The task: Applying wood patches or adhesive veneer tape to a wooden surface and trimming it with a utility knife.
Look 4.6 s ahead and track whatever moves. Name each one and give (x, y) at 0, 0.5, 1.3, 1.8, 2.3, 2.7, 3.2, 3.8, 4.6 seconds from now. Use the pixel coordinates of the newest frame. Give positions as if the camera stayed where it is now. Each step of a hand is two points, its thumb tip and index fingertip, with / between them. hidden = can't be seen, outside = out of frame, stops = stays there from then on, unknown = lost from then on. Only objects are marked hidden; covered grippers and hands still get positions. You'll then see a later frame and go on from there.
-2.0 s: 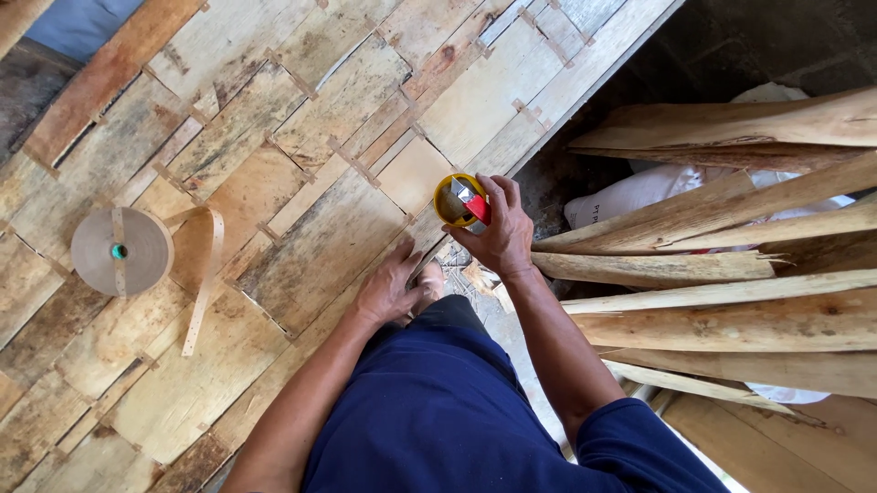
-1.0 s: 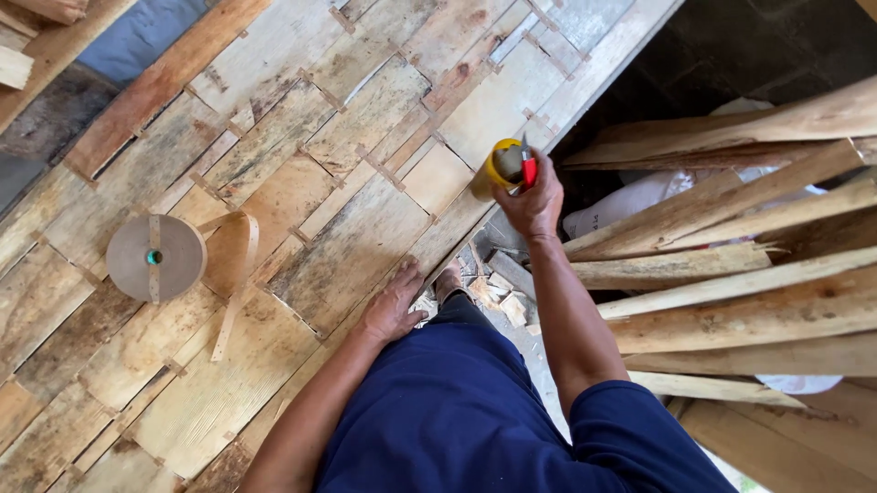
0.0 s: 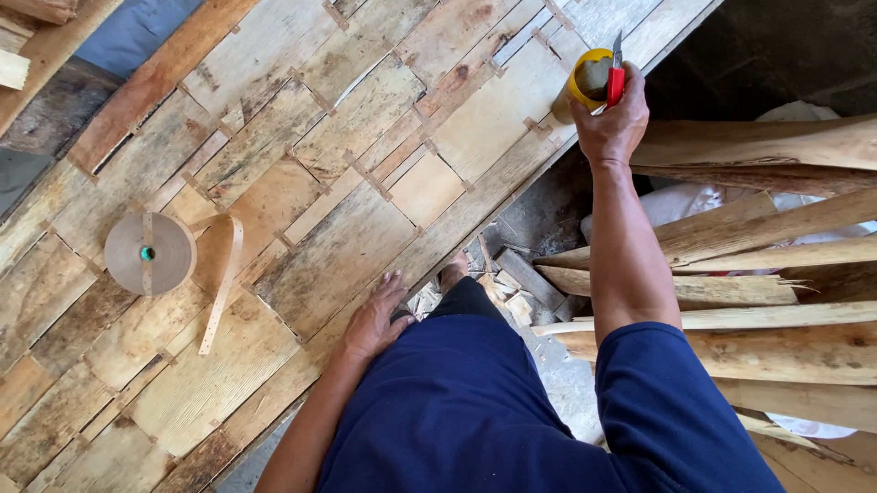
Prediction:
red utility knife: (615, 78) (616, 79) (644, 132) (595, 187) (582, 178) (577, 174) (573, 172) (563, 170) (575, 166)
right hand: (572, 94)/(625, 62) (559, 105)/(630, 55) (611, 118)/(647, 112) (607, 175)/(577, 178) (568, 165)/(565, 164) (568, 163)/(565, 163) (562, 165)/(570, 160) (555, 163)/(555, 164) (564, 156)/(562, 163)

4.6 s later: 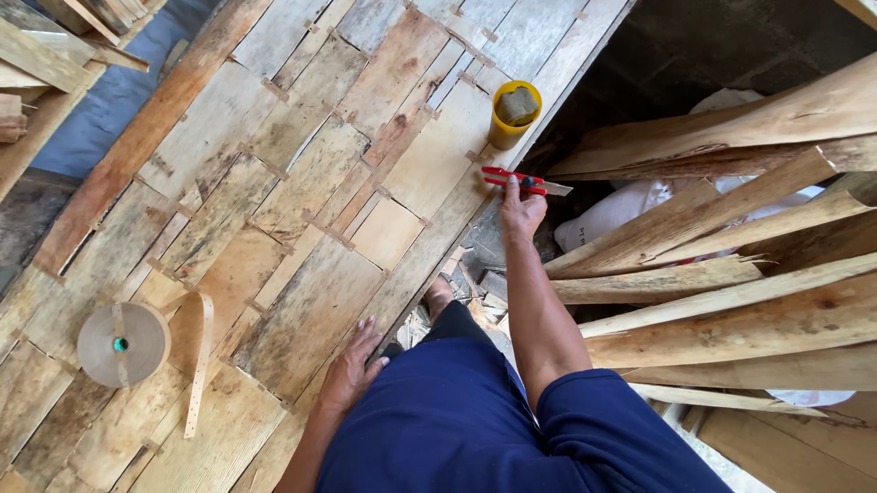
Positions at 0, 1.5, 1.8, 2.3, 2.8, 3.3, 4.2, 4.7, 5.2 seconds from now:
yellow cup with sponge: (514, 112) (514, 112) (514, 112) (514, 112) (514, 112) (514, 112) (512, 112) (513, 108) (452, 117)
red utility knife: (523, 182) (537, 173) (523, 170) (534, 169) (499, 190) (436, 179) (523, 90) (521, 85) (451, 94)
left hand: (386, 361)/(383, 334) (387, 364)/(383, 337) (387, 364)/(382, 338) (387, 366)/(382, 340) (390, 364)/(385, 335) (376, 373)/(367, 350) (368, 381)/(346, 354) stops
right hand: (512, 176)/(512, 182) (526, 170)/(529, 174) (512, 172)/(519, 174) (525, 170)/(531, 168) (489, 196)/(494, 194) (425, 181)/(435, 184) (492, 132)/(539, 77) (492, 123)/(534, 87) (438, 137)/(461, 90)

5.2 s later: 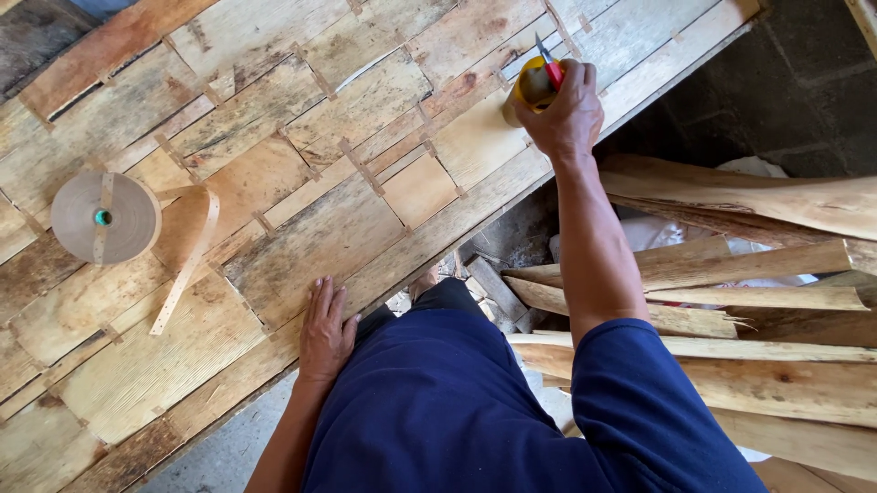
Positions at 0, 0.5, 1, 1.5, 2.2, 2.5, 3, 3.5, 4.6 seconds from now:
yellow cup with sponge: (532, 89) (528, 93) (543, 102) stops
red utility knife: (551, 66) (553, 76) (521, 183) (491, 181) (493, 177) (491, 181) (556, 186) (551, 182) (521, 187)
left hand: (357, 317)/(343, 288) (357, 316)/(342, 287) (368, 325)/(357, 289) (368, 323)/(360, 285) (366, 321)/(362, 285) (366, 317)/(361, 283) (360, 318)/(359, 284) (366, 315)/(364, 282) (356, 327)/(349, 296)
right hand: (518, 104)/(563, 66) (515, 119)/(564, 68) (524, 181)/(522, 168) (512, 194)/(512, 162) (511, 189)/(515, 168) (513, 195)/(513, 163) (553, 172)/(544, 179) (531, 176)/(536, 179) (497, 186)/(499, 191)

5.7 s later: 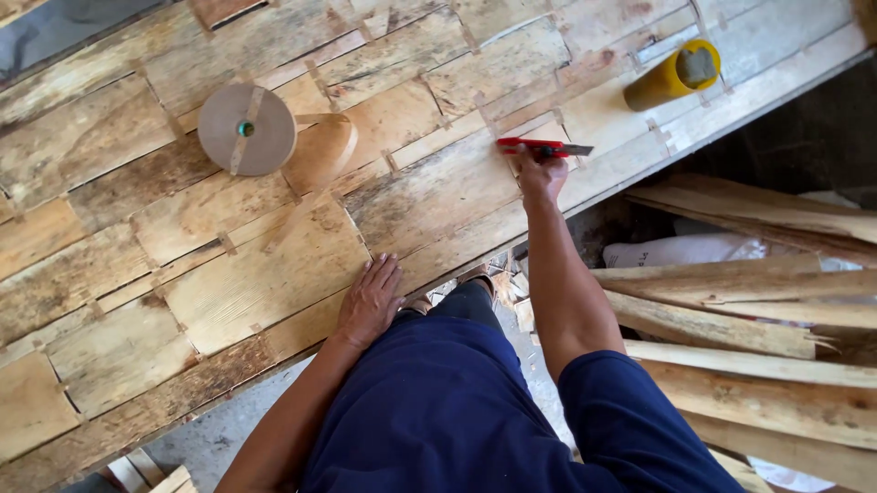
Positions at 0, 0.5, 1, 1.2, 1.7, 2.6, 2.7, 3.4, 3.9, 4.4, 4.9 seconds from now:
red utility knife: (541, 147) (536, 140) (541, 123) (535, 108) (481, 71) (479, 67) (477, 74) (535, 23) (509, 16) outside (504, 9)
left hand: (401, 300)/(399, 269) (399, 302)/(394, 271) (399, 293)/(394, 268) (391, 284)/(379, 261) (372, 291)/(296, 304) (377, 295)/(299, 307) (377, 295)/(300, 307) (378, 297)/(302, 307) (381, 297)/(305, 312) stops
right hand: (515, 146)/(520, 150) (521, 138)/(525, 144) (521, 124)/(528, 129) (509, 110)/(511, 111) (462, 76)/(464, 77) (456, 80)/(460, 84) (457, 84)/(464, 86) (513, 29)/(518, 30) (489, 23)/(495, 22) (477, 6)/(486, 7) (485, 20)/(492, 20)

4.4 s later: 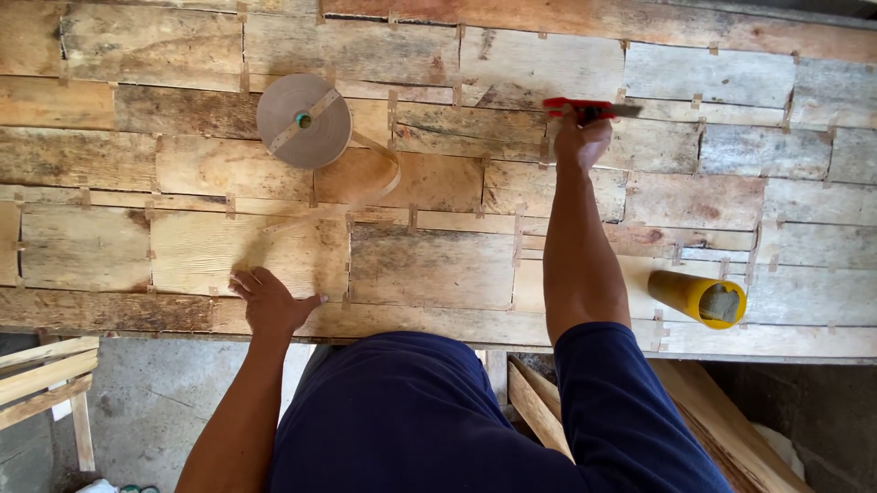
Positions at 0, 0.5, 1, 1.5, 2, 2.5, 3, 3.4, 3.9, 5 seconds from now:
red utility knife: (589, 108) (588, 122) (592, 145) (590, 149) (578, 167) (577, 177) (540, 216) (530, 244) (537, 240) (541, 232)
left hand: (325, 299)/(249, 268) (326, 299)/(250, 266) (326, 296)/(251, 264) (323, 295)/(249, 262) (322, 296)/(247, 262) (319, 294)/(242, 261) (308, 284)/(239, 247) (335, 295)/(325, 247) (331, 318)/(349, 276) (314, 317)/(340, 281)
right hand: (568, 104)/(574, 109) (566, 120)/(573, 124) (569, 142)/(573, 152) (566, 146)/(570, 153) (556, 166)/(567, 179) (558, 179)/(559, 180) (520, 212)/(521, 213) (510, 239)/(517, 243) (518, 229)/(525, 238) (524, 218)/(528, 220)

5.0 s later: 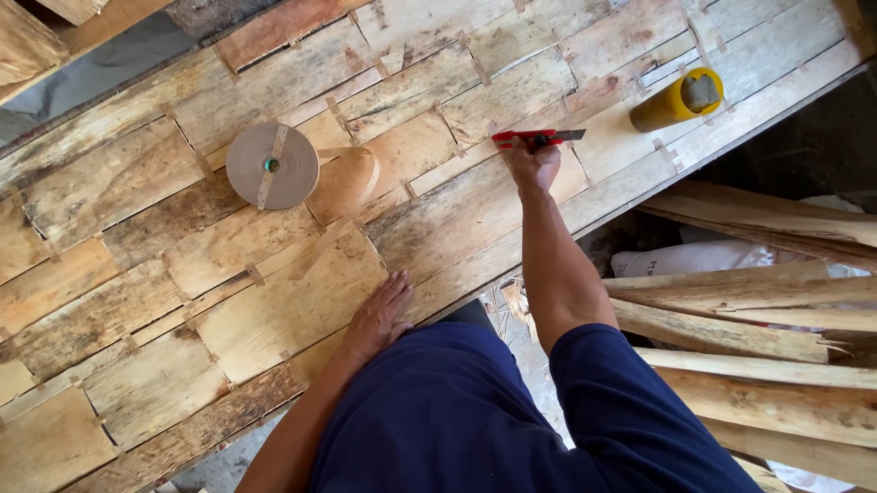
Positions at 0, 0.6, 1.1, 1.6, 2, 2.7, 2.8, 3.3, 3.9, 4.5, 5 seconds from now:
red utility knife: (536, 137) (553, 189) (524, 251) (503, 241) (472, 259) (577, 301) (586, 306) (616, 300) (655, 298) stops
left hand: (410, 328)/(411, 285) (410, 322)/(408, 282) (461, 287)/(464, 248) (433, 306)/(427, 259) (422, 314)/(415, 268) (535, 253)/(535, 213) (548, 244)/(545, 204) (539, 227)/(519, 189) (595, 203)/(584, 163) (583, 156)/(556, 116) (582, 143)/(559, 101)
right hand: (515, 136)/(518, 136) (532, 187)/(546, 194) (513, 247)/(515, 248) (485, 242)/(485, 245) (458, 264)/(460, 264) (563, 296)/(561, 297) (570, 302)/(568, 302) (600, 299)/(598, 301) (639, 295)/(635, 298) (641, 292)/(639, 295) (642, 290)/(643, 293)

